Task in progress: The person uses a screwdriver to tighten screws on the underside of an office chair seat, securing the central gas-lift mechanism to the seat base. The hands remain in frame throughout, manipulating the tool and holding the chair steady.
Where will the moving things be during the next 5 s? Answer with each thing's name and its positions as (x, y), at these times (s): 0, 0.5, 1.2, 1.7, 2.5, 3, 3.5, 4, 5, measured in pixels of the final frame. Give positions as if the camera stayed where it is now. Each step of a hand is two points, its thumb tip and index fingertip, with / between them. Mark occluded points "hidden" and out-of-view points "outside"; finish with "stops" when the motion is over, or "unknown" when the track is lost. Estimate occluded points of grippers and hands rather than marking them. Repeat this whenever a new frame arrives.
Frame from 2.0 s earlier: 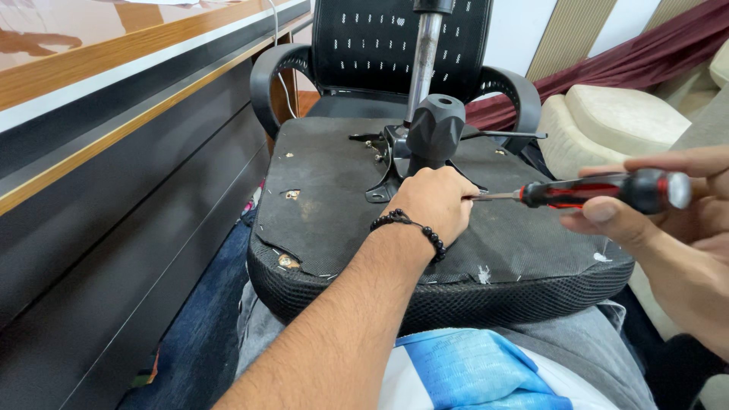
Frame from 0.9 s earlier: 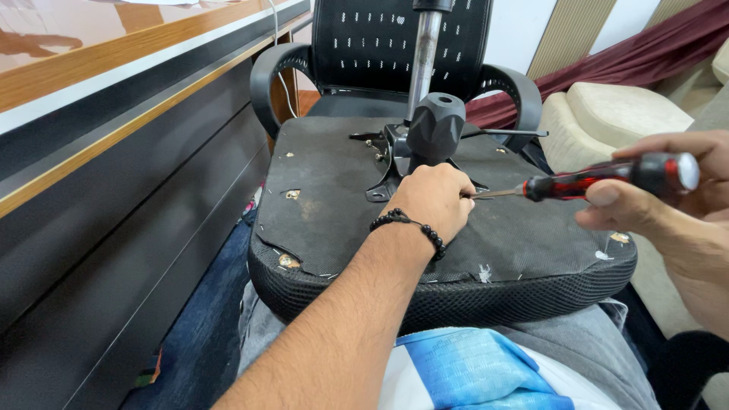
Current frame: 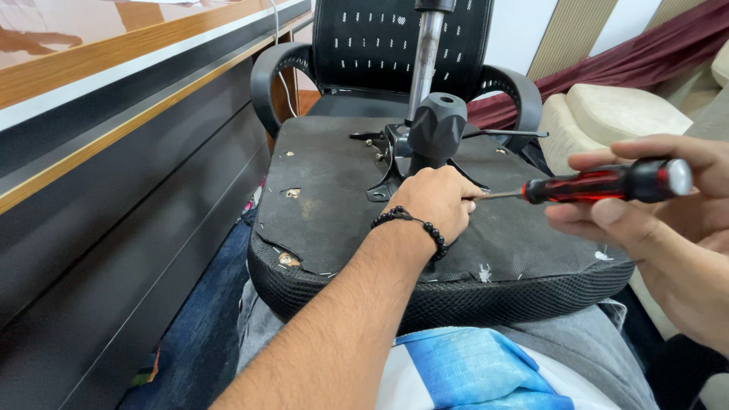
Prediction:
left hand: (472, 203)/(487, 196) (474, 208)/(477, 203) (467, 196)/(470, 192) (466, 202)/(472, 194) (469, 193)/(474, 189) (470, 198)/(474, 194) (473, 204)/(470, 186) (478, 190)/(480, 184) (476, 199)/(484, 194)
right hand: (615, 197)/(621, 148) (605, 188)/(627, 154) (613, 204)/(620, 152) (639, 184)/(641, 128) (611, 179)/(620, 140) (609, 176)/(618, 145) (602, 188)/(609, 144) (611, 199)/(626, 149) (620, 180)/(639, 125)

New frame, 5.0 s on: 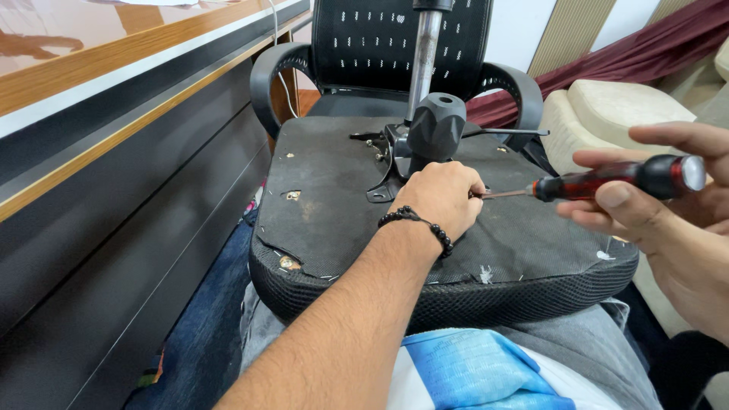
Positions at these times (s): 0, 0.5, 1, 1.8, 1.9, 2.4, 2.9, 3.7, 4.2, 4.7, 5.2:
red and black screwdriver: (584, 186) (589, 175) (589, 176) (532, 201) (527, 194) (610, 161) (588, 203) (609, 158) (592, 161) (591, 161) (571, 138)
left hand: (476, 199)/(484, 193) (475, 198)/(481, 191) (477, 199)/(482, 191) (478, 205)/(484, 200) (477, 204)/(480, 199) (448, 187)/(461, 175) (446, 192)/(440, 191) (482, 202)/(452, 198) (473, 200)/(451, 194) (495, 198)/(465, 198) (498, 202)/(474, 199)
right hand: (619, 179)/(638, 123) (627, 179)/(638, 122) (611, 176)/(637, 129) (617, 176)/(623, 157) (585, 198)/(596, 173) (680, 148)/(681, 132) (631, 168)/(644, 175) (642, 145)/(642, 127) (622, 145)/(617, 130) (622, 146)/(616, 133) (588, 118)/(581, 114)

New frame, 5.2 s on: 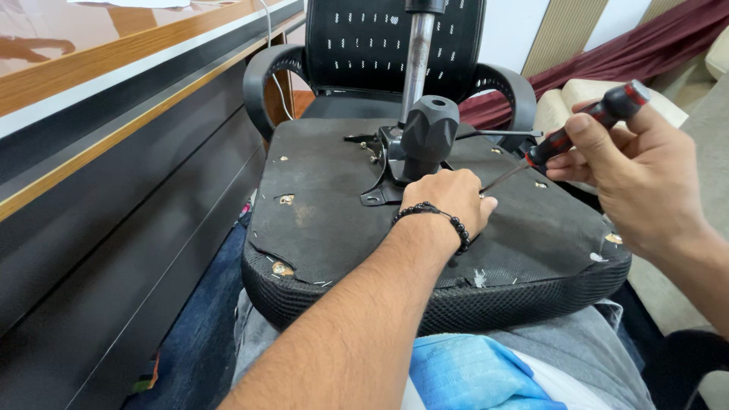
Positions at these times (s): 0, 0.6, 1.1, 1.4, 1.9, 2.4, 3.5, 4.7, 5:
red and black screwdriver: (562, 140) (563, 144) (528, 120) (521, 110) (509, 117) (511, 116) (500, 108) (511, 107) (507, 112)
left hand: (491, 204)/(468, 202) (487, 193)/(475, 196) (484, 191)/(468, 190) (485, 193)/(468, 191) (485, 191)/(465, 192) (487, 193)/(469, 189) (485, 190)/(467, 184) stops
right hand: (577, 120)/(571, 116) (583, 131)/(589, 113) (547, 102)/(528, 99) (549, 85)/(513, 103) (575, 72)/(500, 130) (551, 64)/(516, 137) (488, 124)/(498, 121) (512, 112)/(506, 116) (489, 123)/(516, 120)

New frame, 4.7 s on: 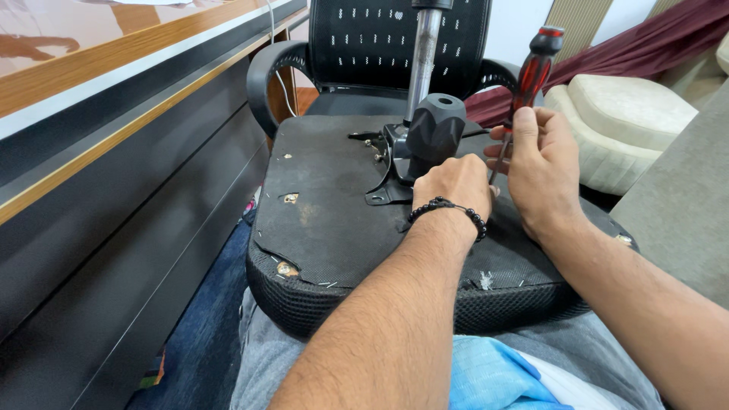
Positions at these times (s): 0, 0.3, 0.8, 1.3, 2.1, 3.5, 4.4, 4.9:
right hand: (521, 110)/(515, 113) (499, 121)/(525, 118) (495, 122)/(507, 114) (516, 116)/(509, 114) (498, 119)/(519, 118) (510, 113)/(508, 113) (492, 122)/(517, 117) (525, 113)/(509, 127)

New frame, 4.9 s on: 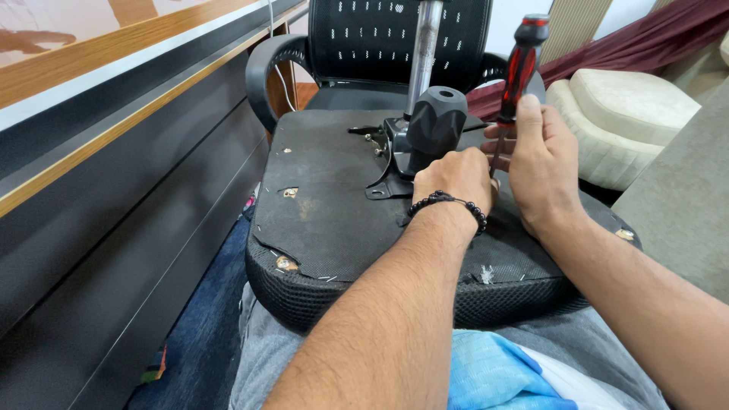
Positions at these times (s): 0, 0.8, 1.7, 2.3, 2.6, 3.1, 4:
red and black screwdriver: (510, 100) (498, 104) (528, 100) stops
left hand: (491, 181)/(477, 176) (487, 178)/(486, 164) (494, 186)/(475, 180) (499, 186)/(477, 177) stops
right hand: (527, 104)/(510, 118) (484, 117)/(505, 110) (525, 110)/(521, 94) (525, 104)/(506, 114) (533, 101)/(528, 102) (515, 106)/(511, 104) (509, 109)/(529, 103)

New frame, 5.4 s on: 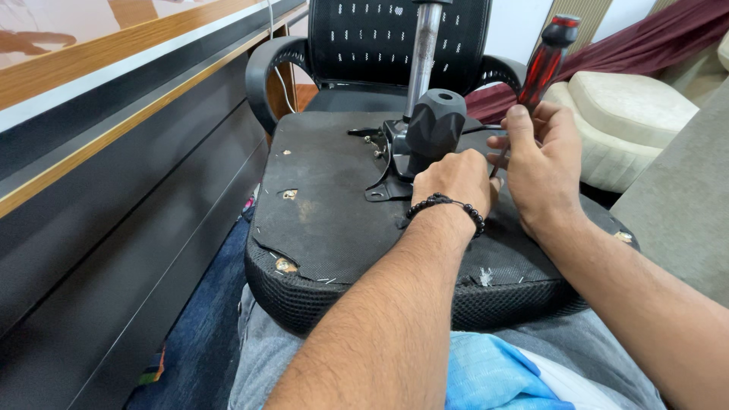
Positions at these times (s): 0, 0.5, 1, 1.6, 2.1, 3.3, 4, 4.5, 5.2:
right hand: (514, 109)/(519, 108) (508, 112)/(532, 110) (536, 105)/(530, 101) (520, 108)/(509, 104) (512, 108)/(507, 112) (521, 108)/(507, 109) stops

